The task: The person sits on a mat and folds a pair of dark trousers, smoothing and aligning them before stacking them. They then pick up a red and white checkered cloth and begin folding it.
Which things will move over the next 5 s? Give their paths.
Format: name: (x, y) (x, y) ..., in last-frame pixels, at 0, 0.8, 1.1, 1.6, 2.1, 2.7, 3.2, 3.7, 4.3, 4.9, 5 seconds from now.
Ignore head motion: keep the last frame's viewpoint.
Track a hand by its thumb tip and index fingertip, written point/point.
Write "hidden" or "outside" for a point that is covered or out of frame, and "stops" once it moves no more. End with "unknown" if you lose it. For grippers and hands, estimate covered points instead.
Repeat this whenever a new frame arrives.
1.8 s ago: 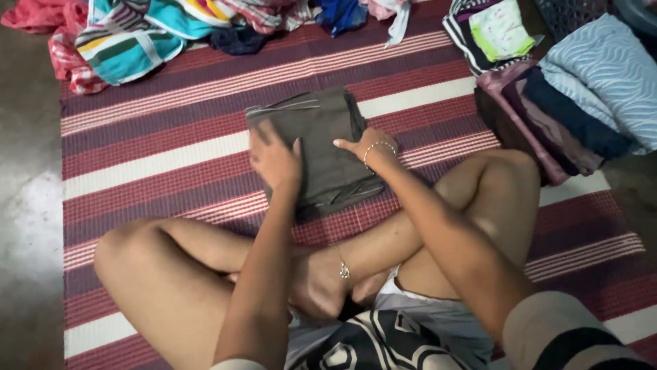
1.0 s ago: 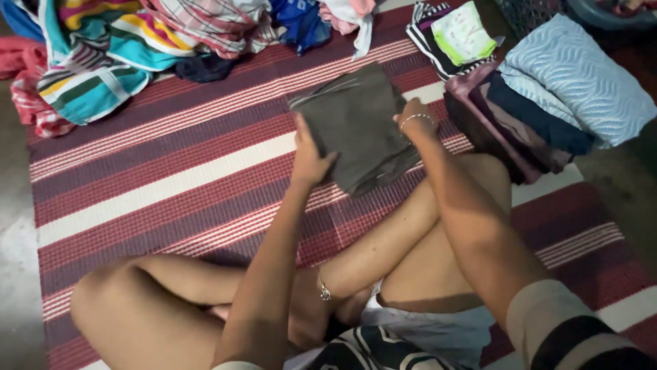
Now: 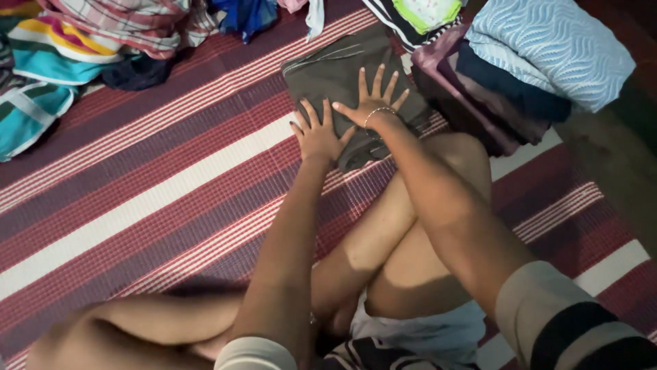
folded dark trousers: (354, 95) (362, 86) (359, 89) (367, 115) stops
red and white checkered cloth: (128, 23) (128, 23) (128, 23) (128, 23) (128, 23) (128, 23) (141, 65) (114, 80) (97, 101) (112, 137) (142, 135)
white garment with blue trim: hidden (151, 0) (151, 0) (151, 0) (151, 0) (151, 0) (151, 0) (170, 44) (167, 47) (164, 61) (180, 45)
left hand: (356, 131)/(323, 98) (295, 138)/(279, 113) (230, 152)/(208, 128) (212, 157)/(185, 133) (204, 153)/(174, 131) (200, 147)/(171, 129) (205, 142)/(176, 125) (203, 140)/(174, 125) (199, 153)/(174, 131) (137, 135)/(168, 130) (155, 123)/(157, 123)
right hand: (332, 109)/(362, 68) (340, 97)/(371, 59) (321, 96)/(358, 67) (252, 129)/(278, 91) (241, 128)/(257, 87) (235, 119)/(244, 67) (179, 79)/(168, 28) (176, 97)/(171, 74) (227, 149)/(218, 136) (259, 202)/(245, 205) (275, 189)/(262, 197)

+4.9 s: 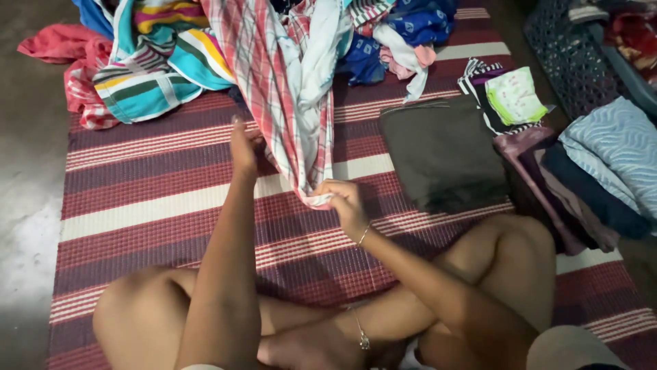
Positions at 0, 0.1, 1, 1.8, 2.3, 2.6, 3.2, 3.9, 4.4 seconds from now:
red and white checkered cloth: (272, 108) (278, 115) (291, 141) (288, 222) (289, 228) (289, 230) (293, 239) (319, 241) (318, 259)
white garment with blue trim: (313, 67) (320, 61) (331, 105) (291, 149) (290, 151) (296, 156) (293, 163) (281, 176) (290, 182)
left hand: (239, 120)/(261, 124) (258, 114)/(256, 116) (320, 210)/(326, 213) (234, 203)/(255, 188) (257, 206)/(249, 192) (229, 202)/(227, 204) (218, 203)/(236, 189) (304, 240)/(310, 241) (291, 199)/(268, 185)
right hand: (330, 201)/(316, 200) (339, 196)/(326, 200) (296, 169)/(316, 155) (307, 220)/(304, 226) (306, 233)/(313, 239) (323, 207)/(335, 178) (313, 183)/(320, 171) (270, 162)/(282, 132) (309, 239)/(322, 224)

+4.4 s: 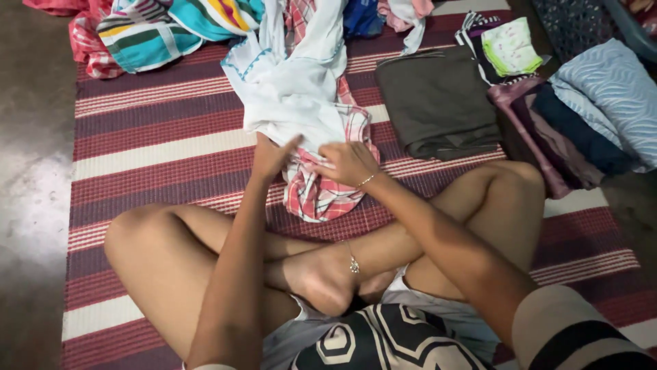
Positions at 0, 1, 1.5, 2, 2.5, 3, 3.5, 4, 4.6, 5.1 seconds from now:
red and white checkered cloth: (323, 185) (309, 184) (317, 171) (319, 175) (333, 156) (323, 143) (334, 132) (328, 127) stops
white garment with blue trim: (296, 92) (289, 100) (277, 85) (279, 82) (275, 88) (265, 81) (262, 91) (207, 84) (211, 97) (226, 91)
left hand: (297, 138)/(275, 126) (216, 115)/(226, 118) (242, 97)/(204, 85) (274, 126)/(269, 122) (194, 94)/(207, 92) (255, 111)/(221, 74) (227, 128)/(223, 123) (140, 85)/(122, 76) (260, 99)/(265, 84) (240, 100)/(232, 102)
right hand: (314, 169)/(327, 156) (356, 181)/(348, 177) (363, 171)/(359, 166) (327, 154)/(324, 135) (363, 151)/(380, 151) (359, 137)/(359, 130) (316, 172)/(301, 169) (352, 166)/(363, 168) (342, 168)/(336, 127) (341, 162)/(335, 133)

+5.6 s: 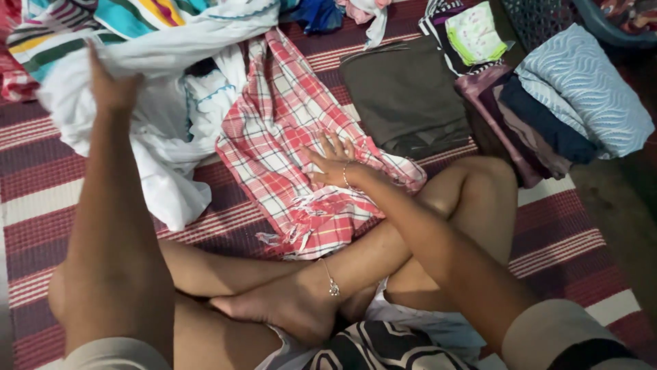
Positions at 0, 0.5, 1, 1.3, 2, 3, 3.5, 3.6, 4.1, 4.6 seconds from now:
red and white checkered cloth: (298, 149) (298, 149) (298, 149) (298, 149) (296, 169) (272, 170) (273, 175) (270, 175) (275, 155) (268, 163)
white garment with blue trim: (149, 92) (156, 111) (116, 84) (110, 87) stops
left hand: (141, 78)/(89, 40) (219, 146)/(210, 139) (56, 90)/(46, 91) (152, 107)/(142, 109) (279, 165)/(281, 166) (189, 131)/(192, 117) (264, 155)/(271, 128) (270, 155)/(275, 143) (199, 132)/(200, 127) (268, 133)/(265, 131)
right hand: (310, 179)/(302, 149) (312, 179)/(302, 148) (312, 178)/(303, 147) (310, 164)/(301, 144) (299, 134)/(294, 146) (312, 170)/(313, 161) (284, 153)/(283, 137) (283, 148)/(282, 131) (326, 135)/(328, 122) (280, 133)/(284, 124)

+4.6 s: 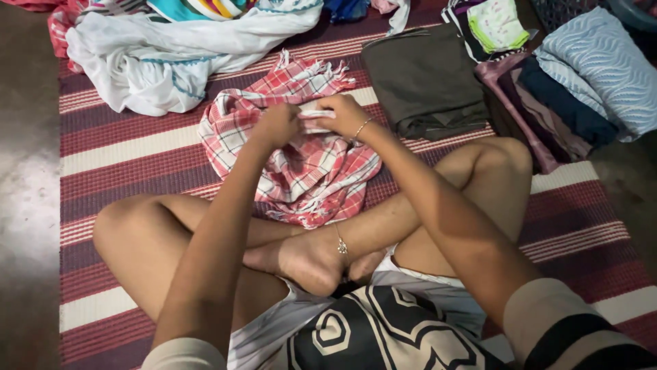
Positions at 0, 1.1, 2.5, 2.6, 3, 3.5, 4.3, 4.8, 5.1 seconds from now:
red and white checkered cloth: (298, 152) (285, 139) (289, 132) (293, 132) (297, 132) (301, 143) (301, 149) (301, 141) (298, 135)
left hand: (300, 123)/(297, 121) (205, 110)/(193, 118) (224, 86)/(221, 88) (203, 83)/(203, 86) (223, 97)/(222, 96) (309, 110)/(293, 108) (290, 119)/(295, 106) (290, 116)/(280, 121) (246, 124)/(238, 118)
right hand: (312, 123)/(316, 114) (367, 105)/(366, 104) (360, 97)/(355, 90) (374, 95)/(375, 89) (377, 65)/(371, 64) (320, 111)/(315, 102) (309, 115)/(316, 74) (310, 102)/(316, 93) (325, 80)/(330, 72)

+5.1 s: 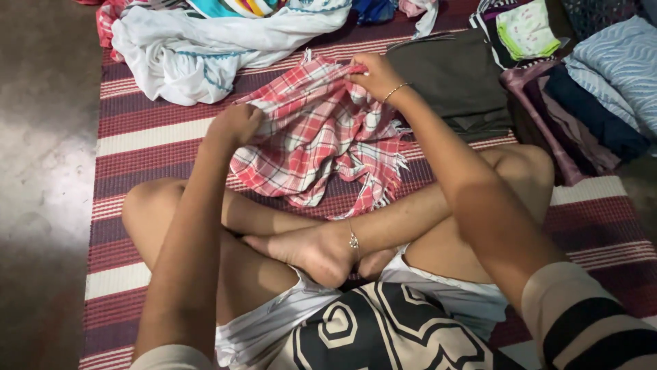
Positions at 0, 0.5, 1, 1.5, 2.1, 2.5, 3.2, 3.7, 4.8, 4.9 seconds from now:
left hand: (267, 120)/(259, 114) (285, 101)/(276, 104) (305, 106)/(283, 102) (241, 90)/(221, 106) (274, 92)/(259, 93) (303, 98)/(286, 101) (242, 55)/(244, 72) (294, 82)/(289, 93) (307, 96)/(313, 91) (300, 88)/(306, 94)
right hand: (347, 80)/(352, 72) (338, 72)/(340, 38) (330, 89)/(337, 83) (362, 68)/(370, 63) (338, 70)/(347, 27) (336, 91)/(337, 83) (381, 70)/(383, 64) (323, 103)/(313, 99) (306, 98)/(308, 92) (308, 96)/(313, 91)

